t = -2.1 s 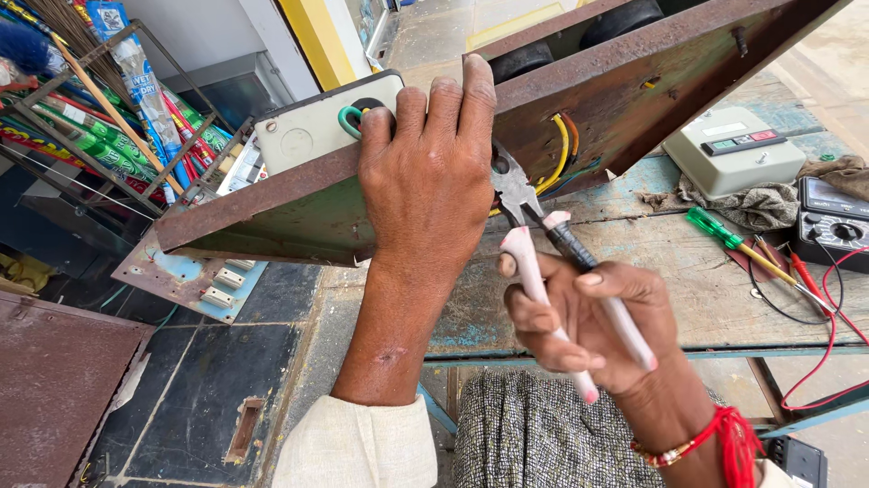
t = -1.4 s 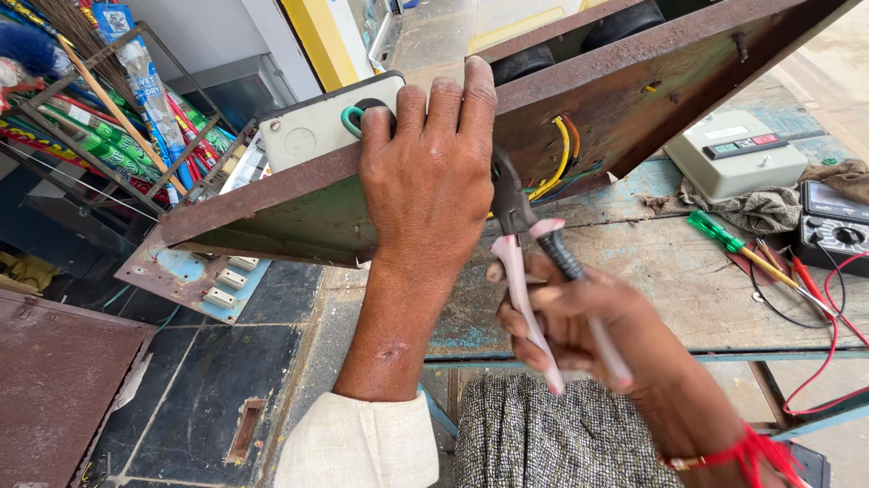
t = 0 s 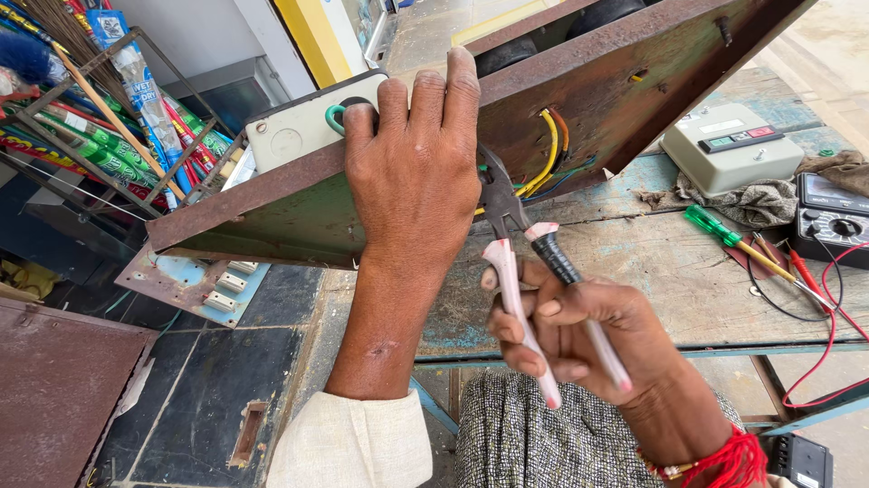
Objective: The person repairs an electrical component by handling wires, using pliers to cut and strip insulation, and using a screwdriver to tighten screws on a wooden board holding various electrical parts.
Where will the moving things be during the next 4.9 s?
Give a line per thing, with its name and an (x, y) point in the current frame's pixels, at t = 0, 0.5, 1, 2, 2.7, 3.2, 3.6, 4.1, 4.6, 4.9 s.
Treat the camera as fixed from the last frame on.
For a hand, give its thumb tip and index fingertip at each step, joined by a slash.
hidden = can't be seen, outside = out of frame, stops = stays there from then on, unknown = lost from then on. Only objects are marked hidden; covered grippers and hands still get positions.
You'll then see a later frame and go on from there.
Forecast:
rusty metal electrical panel board: (494, 129) (494, 126) (490, 119) (480, 135) (479, 138) (478, 140) (479, 146) (481, 141) (478, 141) (477, 149)
pink-handled pliers: (532, 262) (534, 258) (565, 260) (757, 145) (796, 137) (773, 145) (767, 150) (767, 155) (752, 166) (765, 156)
left hand: (458, 112)/(454, 45) (455, 108)/(450, 40) (445, 117)/(450, 39) (670, 43)/outside (657, 31)/outside (658, 22)/(646, 2) (661, 26)/(647, 8) (664, 28)/(651, 2) (659, 34)/(649, 11) (662, 26)/(648, 4)
right hand: (558, 310)/(487, 271) (502, 304)/(489, 268) (568, 318)/(536, 278) (791, 192)/(706, 159) (803, 152)/(715, 155) (765, 182)/(732, 168) (788, 209)/(794, 174) (760, 205)/(744, 178) (740, 227)/(740, 200) (781, 210)/(718, 174)

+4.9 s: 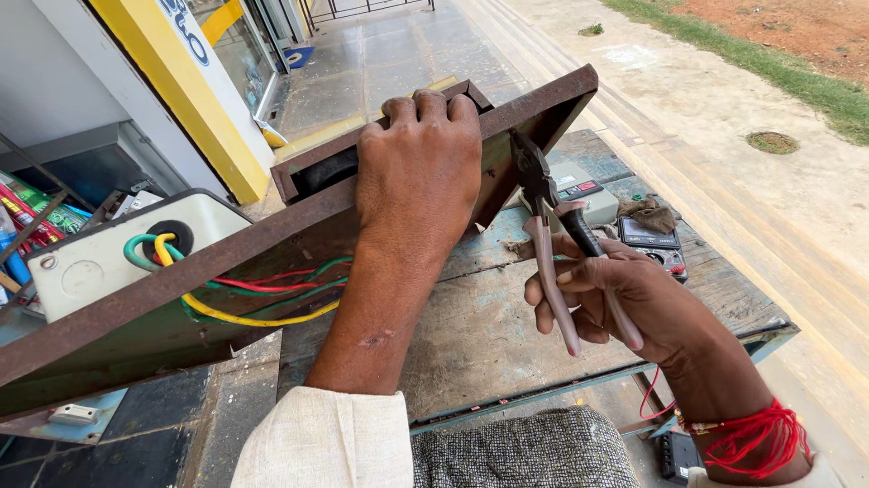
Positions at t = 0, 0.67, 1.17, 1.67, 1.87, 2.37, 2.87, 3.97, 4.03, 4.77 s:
rusty metal electrical panel board: (310, 247) (305, 228) (301, 222) (301, 219) (300, 226) stops
pink-handled pliers: (559, 230) (554, 235) (554, 237) (555, 246) (562, 234) (558, 240) (547, 227) (553, 234) (565, 234) (566, 252)
right hand: (575, 276)/(533, 244) (548, 291)/(541, 275) (563, 281)/(514, 253) (537, 296)/(502, 266) (585, 296)/(589, 258) (581, 282)/(518, 244) (537, 286)/(520, 264) (547, 271)/(527, 247) (561, 265)/(519, 245) (590, 300)/(524, 259)

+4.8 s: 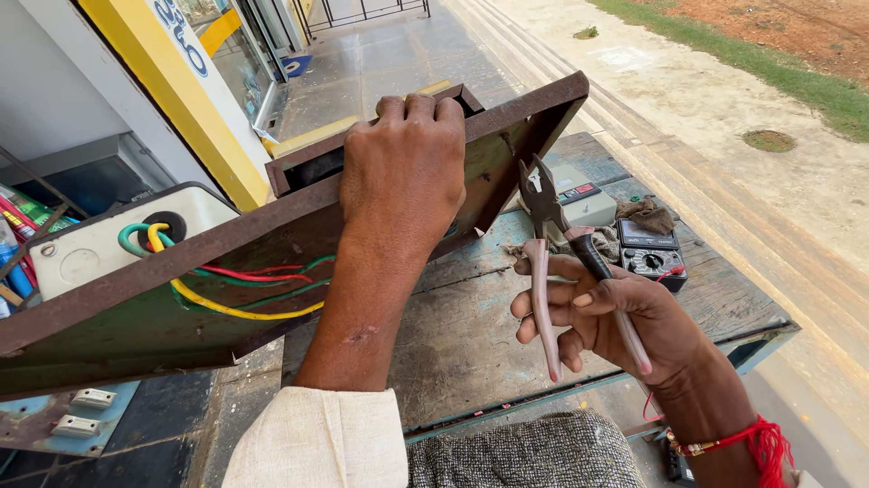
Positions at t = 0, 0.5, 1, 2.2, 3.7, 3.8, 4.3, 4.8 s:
pink-handled pliers: (563, 253) (547, 242) (548, 250) (553, 244) (545, 250) (547, 244) (550, 235) (556, 239)
left hand: (438, 142)/(436, 126) (439, 141)/(434, 125) (440, 147)/(437, 132) (439, 155)/(439, 139) (445, 160)/(444, 141) (444, 157)/(442, 141) stops
right hand: (588, 301)/(522, 262) (544, 298)/(540, 266) (579, 295)/(507, 256) (580, 287)/(512, 248) (559, 302)/(512, 256) (567, 293)/(506, 252) (553, 297)/(553, 249) (586, 275)/(512, 236)

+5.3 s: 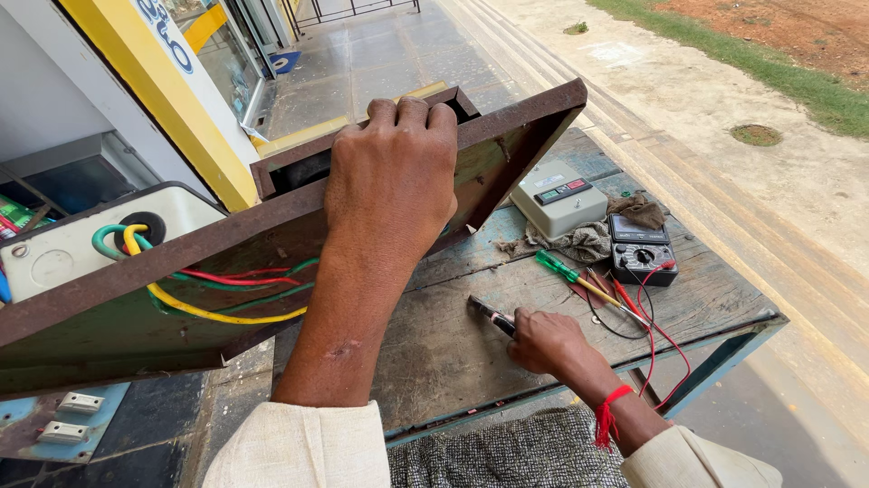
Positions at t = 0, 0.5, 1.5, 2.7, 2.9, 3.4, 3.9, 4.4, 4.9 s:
rusty metal electrical panel board: (285, 244) (287, 252) (305, 248) (186, 92) (177, 100) (197, 80) (181, 37) (204, 20) (227, 51)
pink-handled pliers: (502, 323) (478, 259) stops
green-handled screwdriver: (584, 283) (584, 283) (564, 272) outside outside outside outside outside outside
left hand: (426, 154)/(426, 131) (429, 165)/(430, 137) (425, 155)/(425, 122) (358, 71)/(345, 25) (322, 51)/(309, 46) (369, 71)/(356, 23) (379, 27)/outside outside outside
right hand: (521, 340)/(528, 334) (531, 129)/(499, 158) (551, 255)/(558, 253) outside outside outside outside outside outside

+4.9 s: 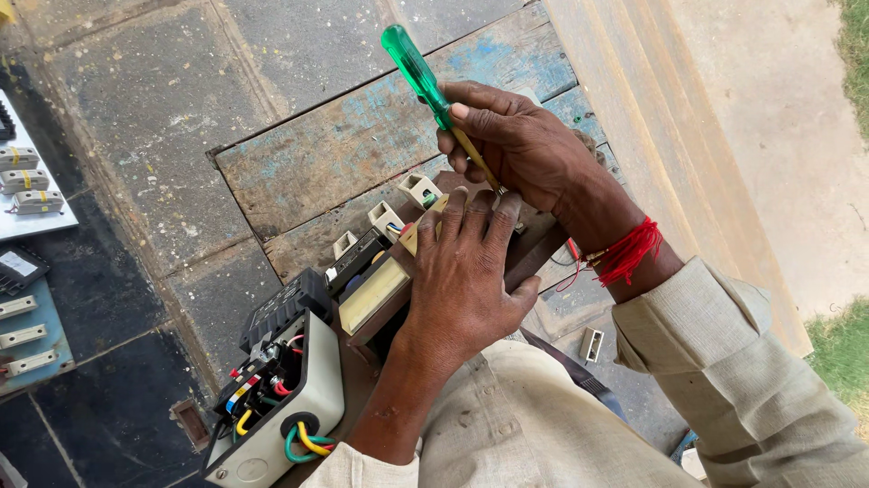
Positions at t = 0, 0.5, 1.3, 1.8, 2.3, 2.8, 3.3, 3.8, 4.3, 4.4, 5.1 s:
rusty metal electrical panel board: (380, 332) (369, 323) (357, 315) (319, 316) (321, 326) (355, 326) (363, 263) stops
pink-handled pliers: (492, 283) (492, 283) (492, 283) (492, 283) (492, 283) (492, 283) (492, 283) (480, 265) (472, 259) (474, 253) (518, 238)
green-handled screwdriver: (452, 126) (450, 133) (440, 132) (422, 100) (405, 91) (416, 96) (394, 68) (403, 71) (397, 61) (394, 56) (379, 43)
left hand: (532, 283)/(508, 190) (534, 279)/(491, 191) (515, 250)/(481, 183) (443, 170)/(405, 72) (409, 118)/(369, 25) (393, 57)/(402, 59) (383, 34)/(384, 33) (392, 38)/(407, 56) (386, 29)/(401, 45) (381, 23)/(396, 41) (364, 9)/(382, 25)
right hand: (464, 109)/(433, 91) (459, 114)/(430, 103) (447, 112)/(417, 105) (436, 92)/(404, 80) (415, 76)/(390, 67) (422, 79)/(391, 72) (545, 62)/(529, 74) (485, 291)/(494, 255) (477, 277)/(482, 282) (483, 279)/(480, 287) (545, 268)/(502, 248)

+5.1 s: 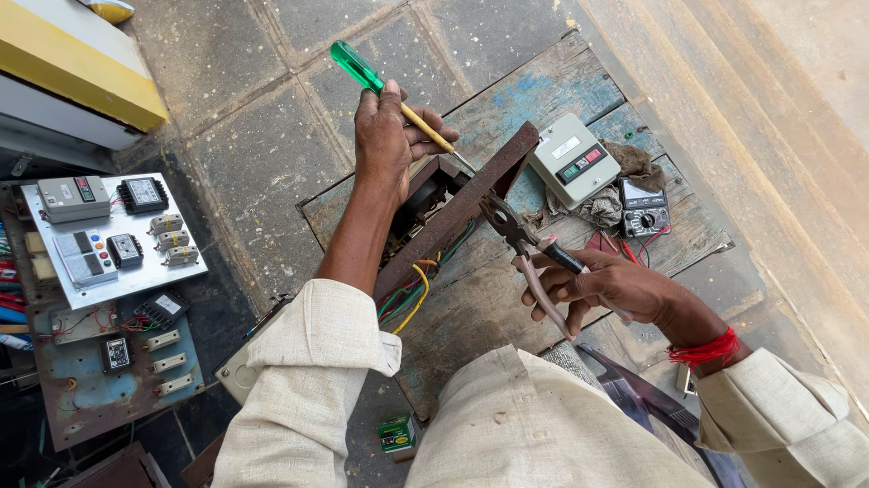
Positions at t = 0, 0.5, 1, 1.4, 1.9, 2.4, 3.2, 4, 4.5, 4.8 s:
pink-handled pliers: (540, 258) (542, 240) (541, 240) (538, 239) (527, 229) (529, 229) (531, 227) (531, 232) (530, 230) (525, 222)
green-handled screwdriver: (403, 108) (406, 110) (406, 107) (403, 106) (389, 102) (391, 99) (409, 101) (406, 102) (407, 98) (385, 104)
left hand: (388, 86)/(404, 94) (390, 88)/(406, 96) (391, 84)/(408, 93) (389, 88)/(406, 94) (380, 83)/(313, 52) (360, 58)/(376, 73) (373, 47)/(400, 72) (406, 70)/(390, 61) (404, 78)/(344, 31) (339, 45)/(343, 51)
right hand: (567, 284)/(530, 268) (570, 266)/(531, 256) (547, 273)/(529, 268) (547, 272)/(527, 257) (540, 266)/(517, 251) (538, 262)/(519, 248) (544, 264)/(528, 242) (541, 271)/(524, 246) (542, 271)/(523, 244) (539, 264)/(520, 234)

